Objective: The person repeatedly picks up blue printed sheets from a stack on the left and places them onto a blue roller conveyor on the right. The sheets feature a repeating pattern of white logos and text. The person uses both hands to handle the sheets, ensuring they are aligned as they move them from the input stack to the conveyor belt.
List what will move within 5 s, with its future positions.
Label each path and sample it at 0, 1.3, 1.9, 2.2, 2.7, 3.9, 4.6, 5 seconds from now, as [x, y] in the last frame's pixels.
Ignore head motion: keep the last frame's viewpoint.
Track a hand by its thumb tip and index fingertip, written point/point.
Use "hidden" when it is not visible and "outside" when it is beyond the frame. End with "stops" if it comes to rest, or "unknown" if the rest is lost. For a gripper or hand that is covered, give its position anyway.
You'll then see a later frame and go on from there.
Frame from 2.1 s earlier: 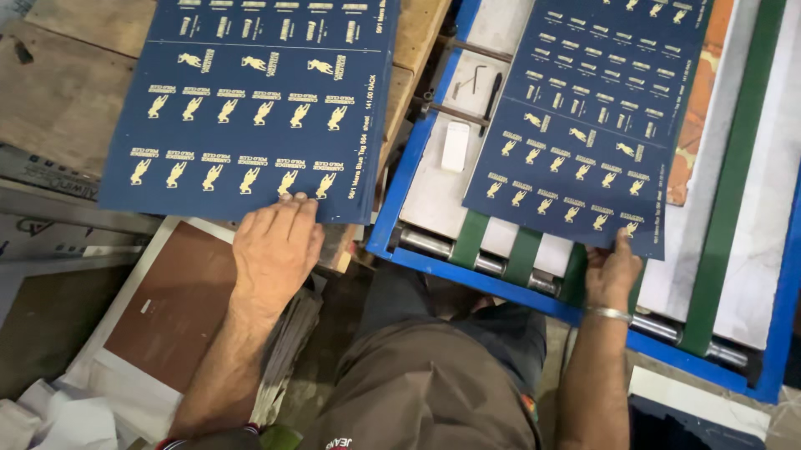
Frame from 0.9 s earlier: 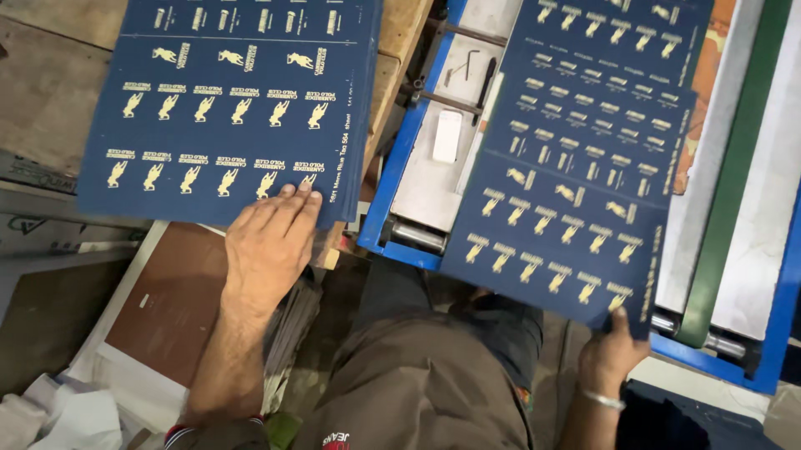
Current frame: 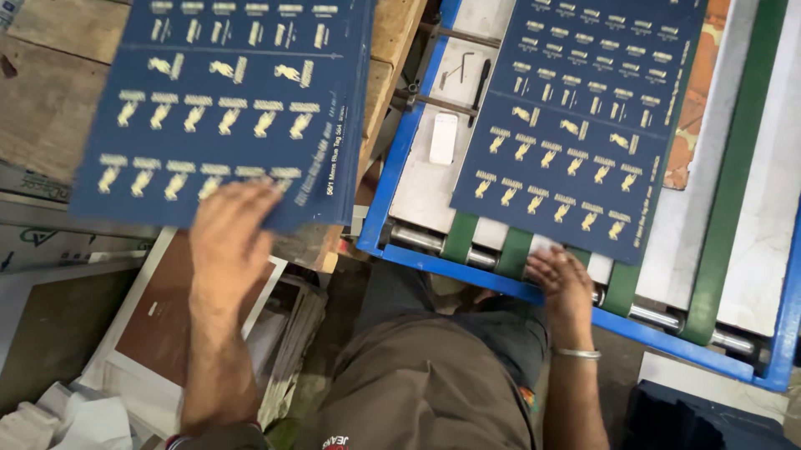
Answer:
blue printed sheet: [225, 85] [545, 197] [559, 142] [549, 97] [549, 97] [549, 97] hidden hidden
blue printed sheet: hidden [223, 74] [224, 84] [221, 89] [356, 121] [539, 179] [562, 86] [562, 86]
blue printed sheet: hidden hidden hidden hidden [152, 111] [217, 92] [219, 97] [356, 116]
left hand: [270, 225]/[276, 189] [319, 219]/[308, 176] [305, 223]/[309, 190] [274, 225]/[284, 188] [482, 373]/[512, 322] [310, 234]/[286, 185] [278, 211]/[278, 188] [437, 299]/[438, 247]
right hand: [563, 254]/[554, 248] [615, 329]/[627, 316] [617, 254]/[622, 249] [558, 253]/[548, 244] [523, 240]/[511, 239] [620, 294]/[639, 295] [563, 244]/[551, 235] [493, 234]/[491, 214]

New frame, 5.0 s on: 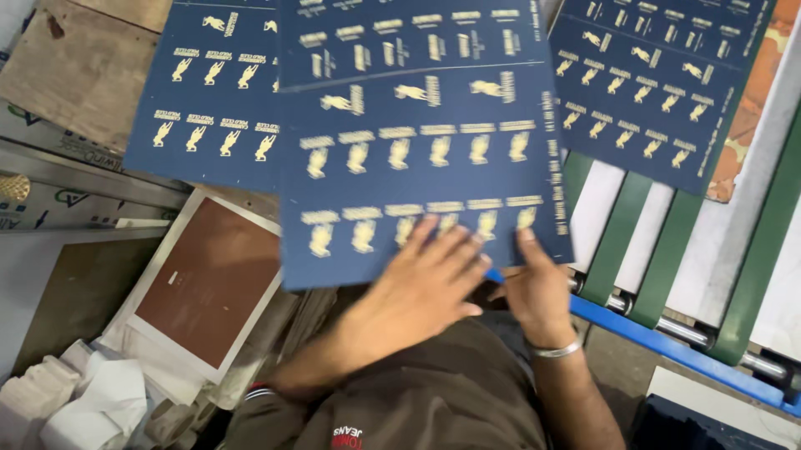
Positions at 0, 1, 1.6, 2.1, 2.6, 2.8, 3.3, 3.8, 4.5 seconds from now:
blue printed sheet: [416, 106] [602, 174] [646, 32] [646, 32] [646, 32] [646, 32] [646, 32] hidden hidden
blue printed sheet: [213, 75] [278, 62] [264, 81] [392, 108] [614, 173] [579, 208] [592, 166] [615, 113] [615, 113]
blue printed sheet: hidden hidden hidden [195, 88] [254, 74] [264, 75] [271, 72] [264, 70] [550, 133]
left hand: [468, 298]/[474, 246] [323, 213]/[333, 176] [319, 223]/[328, 182] [480, 309]/[484, 253] [331, 213]/[316, 162] [320, 220]/[323, 180] [321, 217]/[325, 183] [284, 212]/[293, 171] [366, 223]/[343, 158]
right hand: [527, 235]/[526, 214] [636, 305]/[652, 297] [619, 240]/[604, 236] [500, 248]/[494, 226] [659, 296]/[677, 292] [616, 333]/[637, 327] [636, 286]/[656, 284] [603, 257]/[594, 251] [616, 263]/[639, 249]

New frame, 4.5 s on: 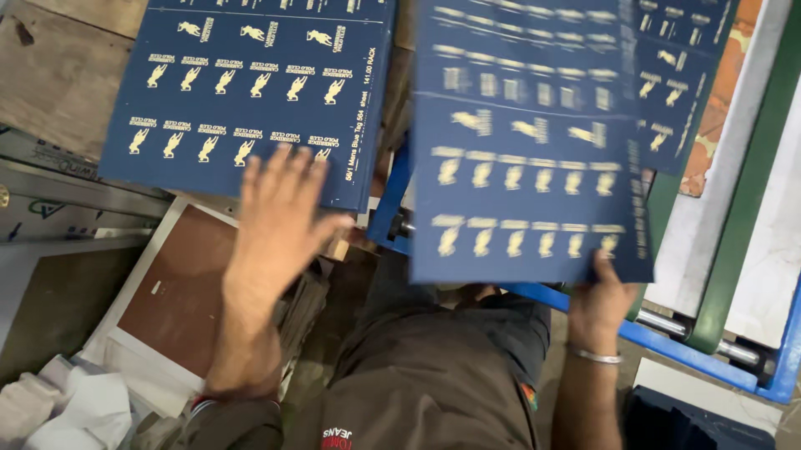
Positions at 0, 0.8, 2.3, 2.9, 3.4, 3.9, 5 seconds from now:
blue printed sheet: [528, 127] [564, 180] [618, 9] [618, 9] hidden hidden hidden
blue printed sheet: [250, 69] [240, 76] [591, 150] [560, 183] [583, 122] [576, 70] [576, 70]
blue printed sheet: hidden hidden [236, 65] [239, 67] [245, 70] [355, 91] [557, 189]
blue printed sheet: hidden hidden hidden hidden hidden [149, 94] [237, 64]
left hand: [352, 224]/[325, 161] [301, 222]/[307, 185] [324, 200]/[305, 151] [304, 215]/[309, 174] [299, 218]/[303, 174] [438, 243]/[440, 202] [314, 200]/[318, 166]
right hand: [599, 251]/[620, 236] [603, 297]/[617, 287] [642, 268]/[658, 259] [607, 307]/[619, 296] [615, 234]/[609, 232] [490, 239]/[477, 208] [607, 310]/[621, 298]

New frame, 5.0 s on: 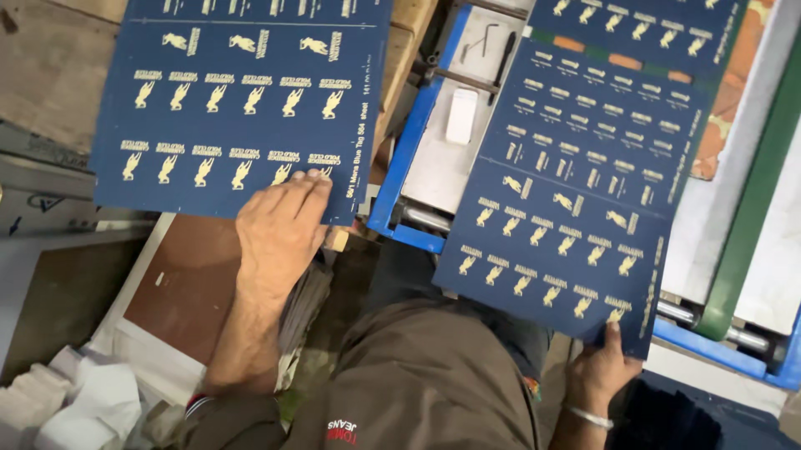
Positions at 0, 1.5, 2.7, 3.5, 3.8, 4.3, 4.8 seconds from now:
blue printed sheet: [568, 198] [686, 61] hidden hidden hidden hidden hidden
blue printed sheet: [243, 72] [507, 115] [600, 131] [657, 9] [657, 9] [657, 9] hidden
blue printed sheet: hidden [257, 48] [263, 58] [483, 112] [608, 152] [569, 192] [594, 132]
blue printed sheet: hidden hidden hidden [236, 52] [248, 48] [252, 52] [259, 55]
left hand: [321, 212]/[326, 177] [388, 238]/[366, 177] [319, 221]/[323, 177] [398, 242]/[376, 181] [332, 205]/[318, 153] [319, 215]/[321, 172] [321, 214]/[323, 173]
right hand: [615, 322]/[629, 311] [591, 249]/[607, 230] [614, 246]/[609, 241] [575, 240]/[586, 220] [644, 274]/[660, 265] [604, 323]/[621, 312] [633, 249]/[632, 244]

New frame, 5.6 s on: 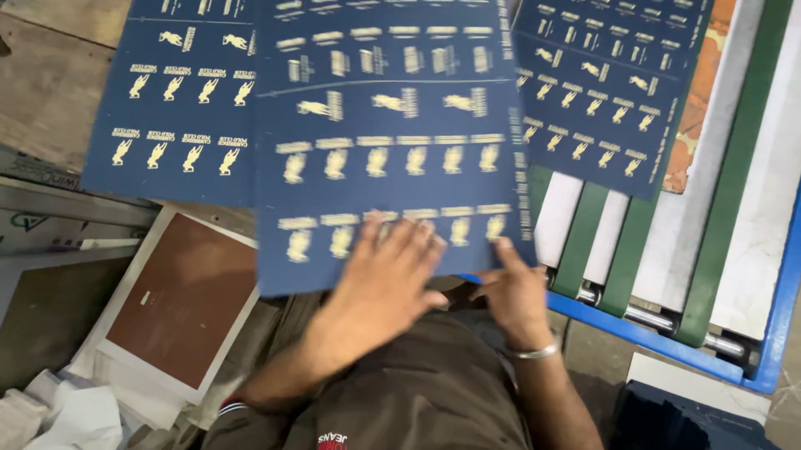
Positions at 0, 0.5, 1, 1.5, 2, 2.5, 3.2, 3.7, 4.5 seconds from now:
blue printed sheet: [390, 112] [582, 168] [553, 187] [571, 129] [578, 80] [578, 80] [578, 80] hidden hidden
blue printed sheet: [182, 81] [236, 71] [235, 80] [235, 81] [346, 111] [560, 141] [548, 165] [616, 4] [616, 4]
blue printed sheet: hidden hidden hidden hidden [158, 80] [230, 69] [233, 77] [230, 71] [524, 132]
left hand: [440, 298]/[434, 237] [315, 221]/[306, 171] [301, 219]/[302, 184] [296, 237]/[299, 189] [447, 284]/[454, 243] [321, 213]/[298, 158] [303, 226]/[302, 184] [267, 207]/[276, 171] [316, 206]/[288, 152]
right hand: [502, 239]/[485, 247] [637, 290]/[649, 277] [604, 310]/[612, 299] [593, 254]/[588, 254] [459, 259]/[450, 234] [626, 263]/[642, 253] [600, 296]/[616, 285] [564, 262]/[555, 253] [610, 256]/[625, 244]

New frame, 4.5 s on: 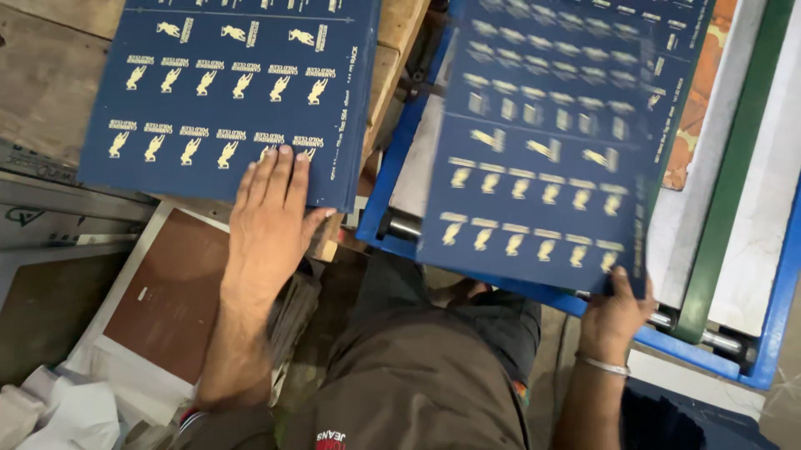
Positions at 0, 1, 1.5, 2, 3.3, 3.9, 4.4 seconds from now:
blue printed sheet: [546, 144] [584, 167] [585, 93] [585, 93] [585, 93] hidden hidden
blue printed sheet: [233, 69] [255, 69] [248, 72] [360, 107] [577, 156] [598, 91] [598, 91]
blue printed sheet: hidden hidden hidden [163, 87] [251, 63] [348, 91] [562, 142]
blue printed sheet: hidden hidden hidden hidden hidden [161, 67] [243, 56]
left hand: [328, 209]/[302, 154] [318, 227]/[320, 182] [283, 227]/[289, 178] [438, 266]/[443, 228] [315, 223]/[318, 179] [425, 256]/[431, 217] [338, 206]/[317, 146]
right hand: [619, 267]/[634, 255] [628, 285]/[636, 278] [593, 240]/[584, 236] [478, 264]/[468, 230] [610, 262]/[616, 259] [472, 264]/[454, 249] [624, 262]/[636, 253]

